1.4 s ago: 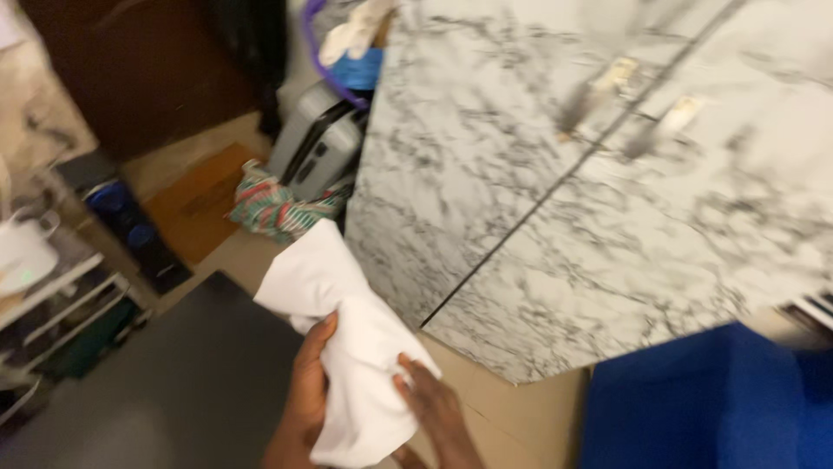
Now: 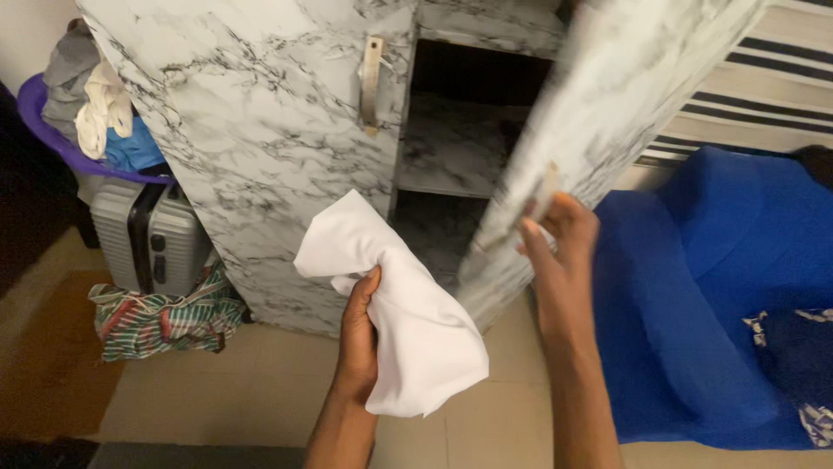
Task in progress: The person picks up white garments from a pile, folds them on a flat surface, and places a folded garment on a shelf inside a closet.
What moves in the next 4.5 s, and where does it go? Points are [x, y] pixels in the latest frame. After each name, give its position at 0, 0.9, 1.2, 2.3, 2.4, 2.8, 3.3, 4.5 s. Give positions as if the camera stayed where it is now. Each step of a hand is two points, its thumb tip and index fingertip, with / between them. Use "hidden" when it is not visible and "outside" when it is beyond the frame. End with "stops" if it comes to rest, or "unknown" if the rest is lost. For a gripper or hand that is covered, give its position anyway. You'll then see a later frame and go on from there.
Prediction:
white patterned garment: [401, 310] [571, 299] [536, 253] [508, 124] [497, 123] [478, 112] [466, 120] [474, 115]
marble-patterned closet door: [592, 137] [592, 310] stops
left hand: [379, 281]/[398, 268] [552, 259]/[554, 244] [518, 214]/[523, 204] [525, 64]/[517, 70] [516, 52]/[506, 61] [500, 61]/[477, 62] [483, 75]/[459, 74] [453, 148]/[453, 132]
right hand: [526, 228]/[552, 201] outside outside [547, 162]/[553, 153] [539, 145]/[547, 138] [523, 107]/[523, 102] [506, 101]/[514, 94] [512, 150]/[516, 121]

